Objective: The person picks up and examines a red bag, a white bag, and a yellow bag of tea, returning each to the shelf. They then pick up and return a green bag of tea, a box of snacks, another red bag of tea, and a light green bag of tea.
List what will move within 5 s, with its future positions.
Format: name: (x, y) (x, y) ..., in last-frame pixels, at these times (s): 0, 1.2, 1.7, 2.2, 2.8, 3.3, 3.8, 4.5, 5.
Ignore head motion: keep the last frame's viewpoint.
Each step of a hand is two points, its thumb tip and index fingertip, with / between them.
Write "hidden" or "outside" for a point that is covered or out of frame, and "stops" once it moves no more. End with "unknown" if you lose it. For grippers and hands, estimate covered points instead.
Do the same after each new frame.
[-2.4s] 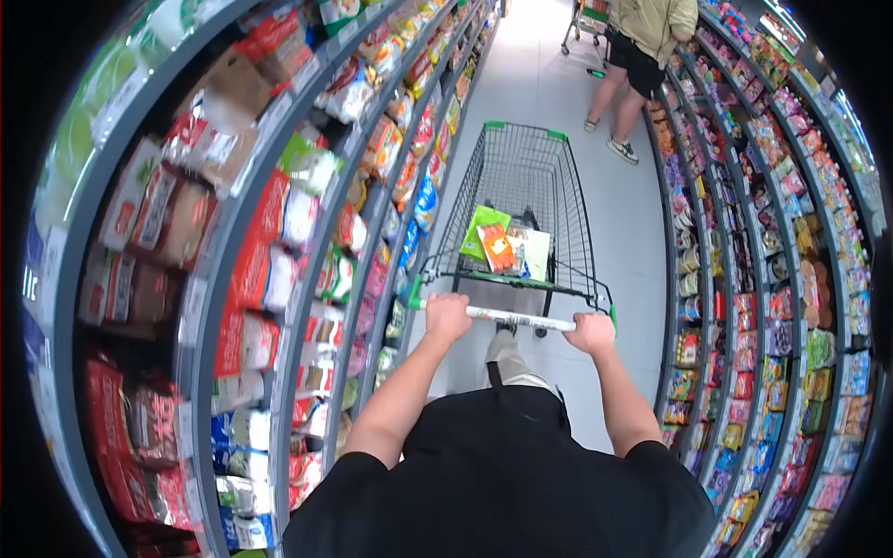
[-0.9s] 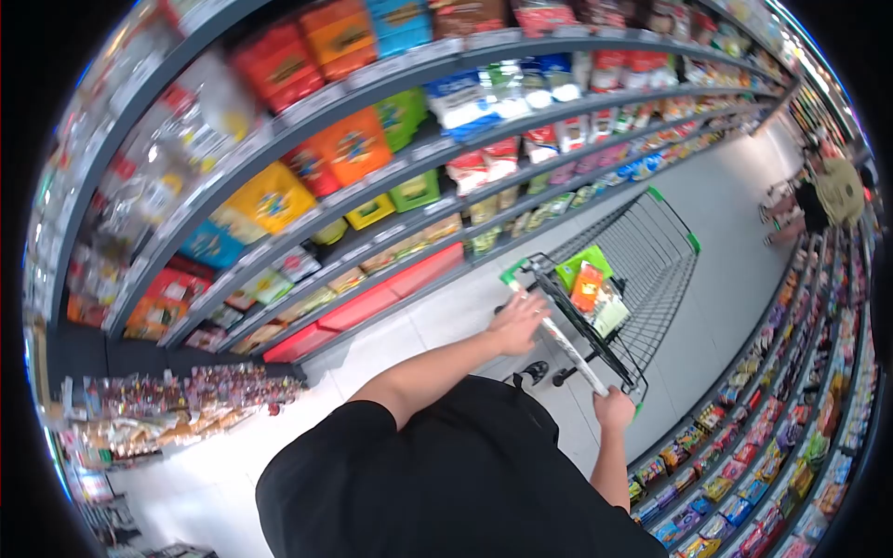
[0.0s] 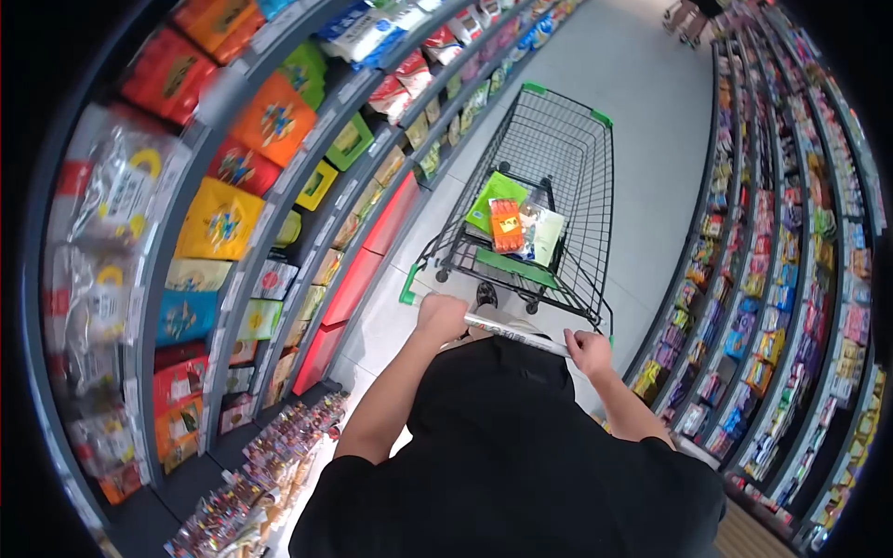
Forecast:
shopping cart with green trim: (530, 223) (525, 201) (477, 218) (477, 218) (477, 218) (477, 218) (481, 218) (511, 181) (524, 157)
bright green tea pouch: (495, 201) (492, 191) (476, 202) (201, 381) (190, 410) (225, 420) (271, 360) (337, 250) (334, 191)
clear box of orange tea sticks: (507, 225) (478, 226) (478, 226) (478, 226) (478, 226) (478, 226) (433, 239) (470, 206) (484, 171)
left hand: (461, 319)/(457, 318) (451, 338)/(445, 330) (425, 335)/(412, 282) (249, 377)/(241, 354) (221, 403)/(219, 386) (245, 398)/(254, 385) (297, 366)/(312, 337) (336, 266)/(352, 240) (354, 216)/(357, 196)
right hand: (566, 333)/(576, 347) (517, 188)/(521, 192) (503, 198)/(505, 204) (216, 375)/(213, 361) (236, 393)/(237, 384) (258, 399)/(259, 408) (322, 367)/(315, 379) (423, 304)/(433, 296) (452, 246)/(462, 240)

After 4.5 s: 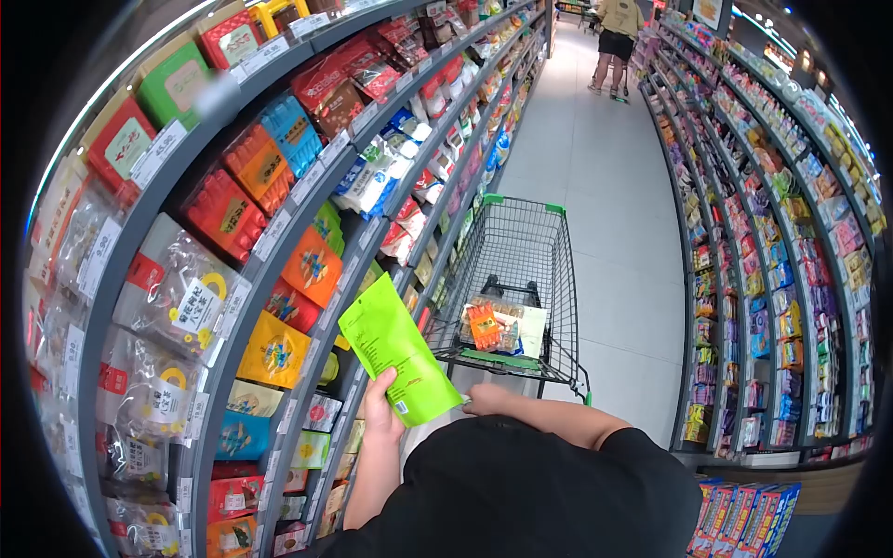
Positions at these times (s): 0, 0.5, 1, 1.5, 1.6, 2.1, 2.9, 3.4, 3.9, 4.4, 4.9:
shopping cart with green trim: (513, 293) (519, 268) (518, 248) (514, 229) (514, 229) (514, 229) (514, 229) (514, 229) (518, 201) (530, 215) (534, 222)
bright green tea pouch: (396, 352) (399, 322) (387, 277) (403, 237) (396, 228) (373, 203) (339, 231) stops
clear box of orange tea sticks: (484, 325) (489, 291) (490, 270) (490, 253) (490, 253) (490, 253) (490, 253) (490, 253) (491, 253) (485, 255) (484, 258)
left hand: (392, 372)/(401, 352) (400, 333)/(397, 319) (393, 279)/(387, 268) (413, 235)/(402, 233) (406, 226)/(389, 228) (395, 222)/(360, 203) (328, 232)/(325, 244) (327, 244)/(310, 245) (352, 254)/(347, 242) (487, 288)/(476, 280) (484, 294)/(472, 289)
right hand: (465, 410)/(472, 403) (478, 354)/(486, 349) (487, 313)/(493, 310) (463, 260)/(458, 247) (431, 221)/(419, 199) (387, 196)/(372, 187) (350, 201)/(351, 193) (353, 228)/(359, 202) (495, 261)/(495, 248) (562, 299)/(565, 294) (555, 311)/(554, 307)

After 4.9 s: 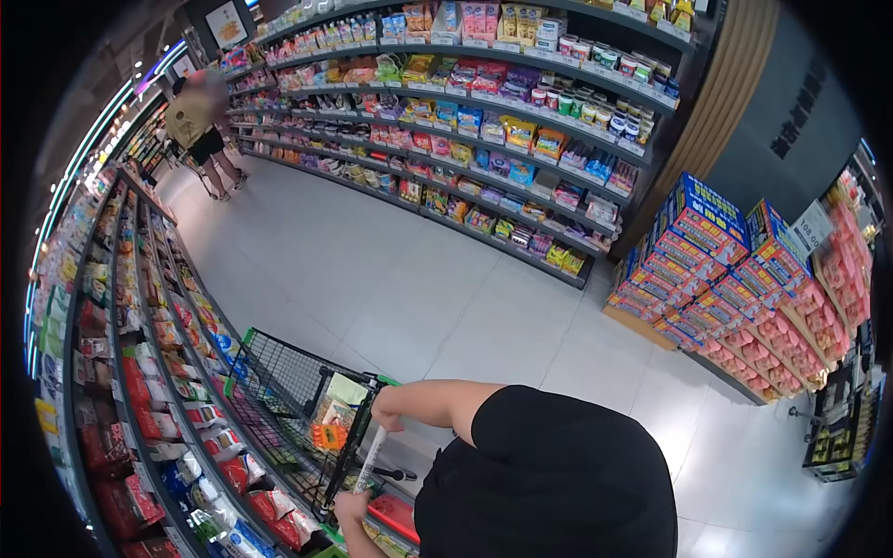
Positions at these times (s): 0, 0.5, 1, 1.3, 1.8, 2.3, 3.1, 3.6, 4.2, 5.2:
shopping cart with green trim: (307, 416) (334, 432) (397, 465) (424, 487) (486, 511) (533, 521) (507, 510) (446, 470) (395, 443) (353, 405)
clear box of orange tea sticks: (329, 435) (349, 444) (401, 466) (428, 479) (469, 497) (507, 504) (490, 496) (444, 469) (409, 444) (407, 423)
left hand: (369, 493)/(361, 498) (408, 515)/(397, 518) (473, 553)/(466, 557) outside outside outside outside (545, 555)/outside (479, 535)/(475, 537) (441, 506)/(435, 506)
right hand: (404, 429)/(400, 424) (445, 445)/(441, 440) (520, 486)/(521, 477) (561, 501)/(561, 491) (620, 513)/(618, 504) (668, 514)/(664, 506) (648, 512)/(645, 502) (590, 490)/(588, 479) (497, 501)/(491, 488) (373, 441)/(364, 413)

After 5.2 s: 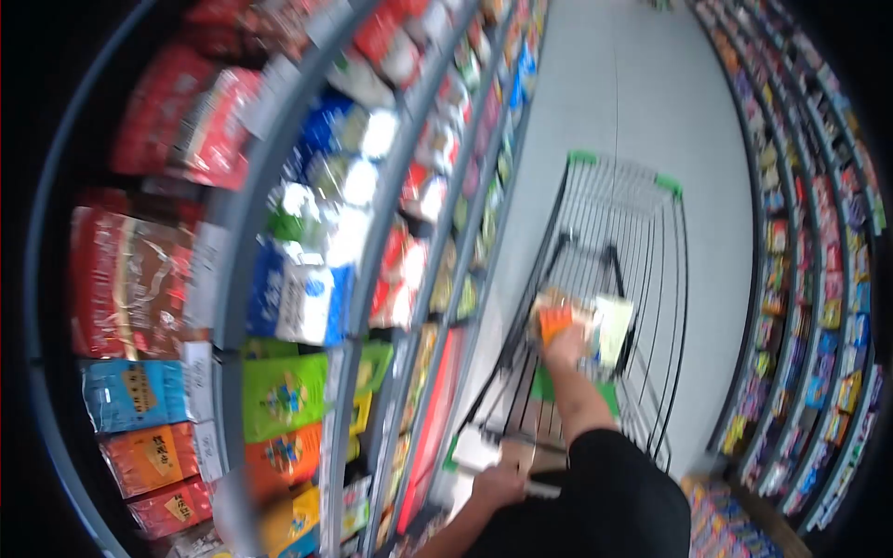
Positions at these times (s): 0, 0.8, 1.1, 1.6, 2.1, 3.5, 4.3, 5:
clear box of orange tea sticks: (555, 324) (496, 458) (369, 518) (330, 500) (326, 543) (284, 547) outside (150, 490)
left hand: (521, 489)/(516, 480) (464, 478)/(481, 427) (345, 533)/(351, 497) (272, 551)/(278, 493) (293, 557)/(296, 519) outside/(244, 533) outside outside/(199, 551)
right hand: (549, 339)/(582, 320) (469, 503)/(536, 450) (400, 550)/(421, 510) (382, 525)/(335, 523) (350, 551)/(335, 552) (358, 556)/outside outside/(233, 553) (178, 516)/(143, 491)

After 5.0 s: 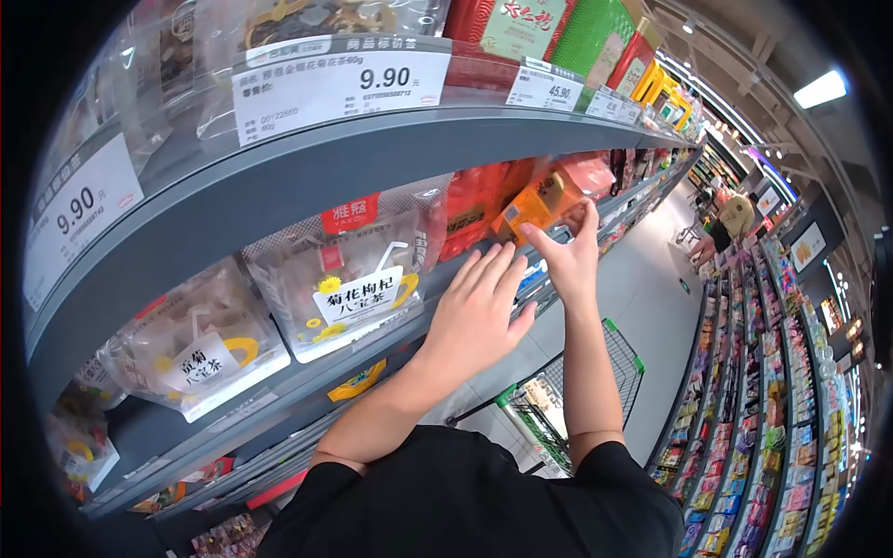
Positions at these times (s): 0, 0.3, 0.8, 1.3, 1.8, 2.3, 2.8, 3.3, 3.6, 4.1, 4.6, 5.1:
shopping cart with green trim: (565, 391) (565, 391) (565, 391) (606, 405) (611, 404) (611, 406) (596, 419) (575, 455) (554, 459) (521, 462) (532, 456) (542, 456)
clear box of orange tea sticks: (551, 199) (536, 201) stops
blue and white bag: hidden hidden hidden hidden hidden hidden hidden hidden (540, 486) (506, 491) (536, 472) (525, 451)
left hand: (527, 304)/(519, 255) (525, 316)/(525, 276) (610, 345)/(621, 339) (535, 423)/(524, 420) (543, 415)/(526, 415) (538, 422)/(522, 422) (520, 448)/(502, 450) (489, 492)/(471, 494) (476, 504)/(464, 506) (471, 507)/(466, 508) (473, 504)/(467, 507) (478, 502)/(474, 505)
right hand: (526, 226)/(569, 199) (513, 222)/(552, 192) (559, 308)/(610, 280) (583, 459)/(587, 464) (591, 450)/(591, 458) (585, 458)/(586, 465) (570, 487)/(576, 487) (556, 519)/(562, 517) (545, 497)/(545, 499) (511, 490)/(512, 494) (536, 480)/(532, 483) (514, 466)/(515, 462)

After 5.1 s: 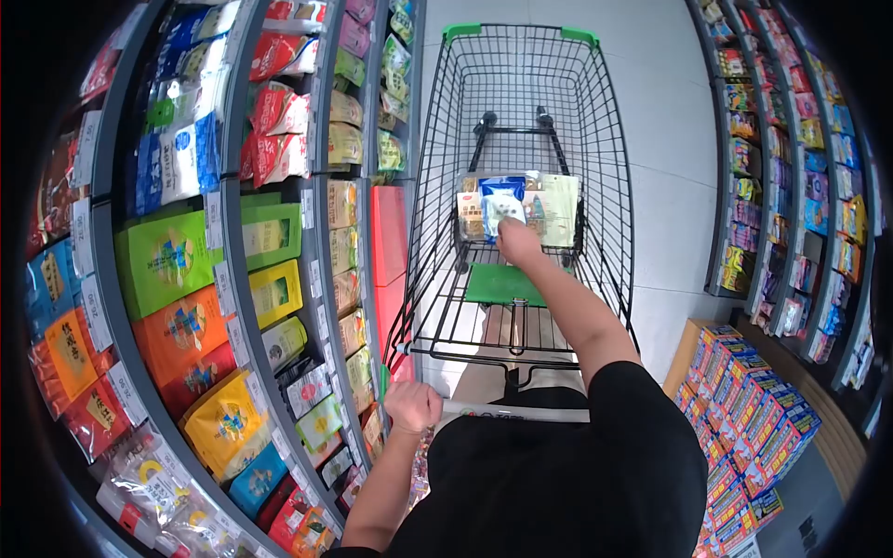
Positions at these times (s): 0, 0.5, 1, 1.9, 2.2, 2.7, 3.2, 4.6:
shopping cart with green trim: (516, 209) (518, 211) (515, 170) outside outside outside outside hidden
blue and white bag: (502, 206) (498, 216) (492, 184) (474, 60) (466, 29) outside (497, 39) outside
left hand: (431, 389)/(426, 399) (431, 388)/(426, 398) (423, 328)/(421, 340) (399, 117)/(395, 134) (399, 55)/(396, 78) (420, 19)/(414, 34) outside unknown
right hand: (502, 240)/(502, 230) (554, 248)/(559, 247) (598, 380)/(604, 359) (608, 160)/(613, 157) (598, 103)/(611, 99) outside (486, 9)/(497, 12) unknown

